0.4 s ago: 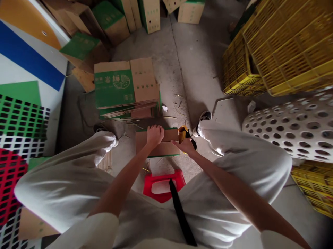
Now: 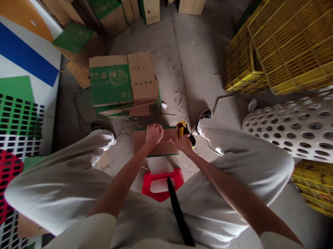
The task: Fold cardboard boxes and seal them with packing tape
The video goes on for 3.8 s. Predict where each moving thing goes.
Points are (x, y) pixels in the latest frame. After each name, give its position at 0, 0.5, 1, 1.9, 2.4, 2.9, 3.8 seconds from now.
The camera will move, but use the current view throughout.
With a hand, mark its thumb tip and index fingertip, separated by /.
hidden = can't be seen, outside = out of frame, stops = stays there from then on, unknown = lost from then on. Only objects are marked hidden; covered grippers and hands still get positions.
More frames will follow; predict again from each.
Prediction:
brown and green cardboard box: (156, 142) (157, 142) (156, 142) (155, 142) (151, 144) (154, 142) (148, 144)
yellow packing tape dispenser: (184, 132) (184, 130) (189, 118) (166, 139) (164, 141) stops
left hand: (160, 126)/(159, 129) (156, 128)/(155, 130) (155, 127)/(155, 129) (154, 127)/(155, 129) (138, 134)/(136, 138) (141, 142)/(139, 145) (138, 133)/(143, 137)
right hand: (170, 139)/(187, 133) (171, 138)/(186, 131) (188, 115)/(185, 122) (170, 131)/(174, 140) (170, 132)/(173, 141) (168, 132)/(172, 140) (167, 131)/(170, 139)

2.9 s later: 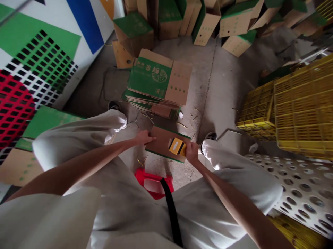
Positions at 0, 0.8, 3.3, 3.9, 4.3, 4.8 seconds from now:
left hand: (155, 138)/(151, 140) (163, 131)/(164, 135) (167, 138)/(168, 139) (167, 142)/(168, 140) (169, 139)/(168, 139) (168, 137)/(167, 139)

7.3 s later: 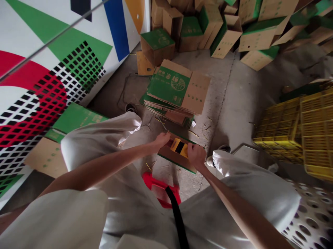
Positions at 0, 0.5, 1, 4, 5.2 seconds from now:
yellow packing tape dispenser: (180, 147) (179, 147) (179, 147) (187, 150) (178, 148)
left hand: (170, 136)/(175, 142) (170, 136)/(175, 142) (170, 135)/(175, 143) (162, 135)/(160, 135) (157, 133)/(153, 134)
right hand: (191, 143)/(191, 150) (191, 143)/(191, 150) (191, 143)/(191, 150) (197, 145)/(197, 153) (190, 144)/(191, 151)

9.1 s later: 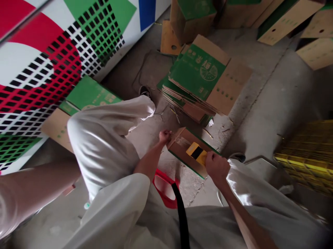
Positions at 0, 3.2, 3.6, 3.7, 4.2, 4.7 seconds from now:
brown and green cardboard box: (190, 152) hidden (201, 159) (202, 159) (207, 164) (206, 163)

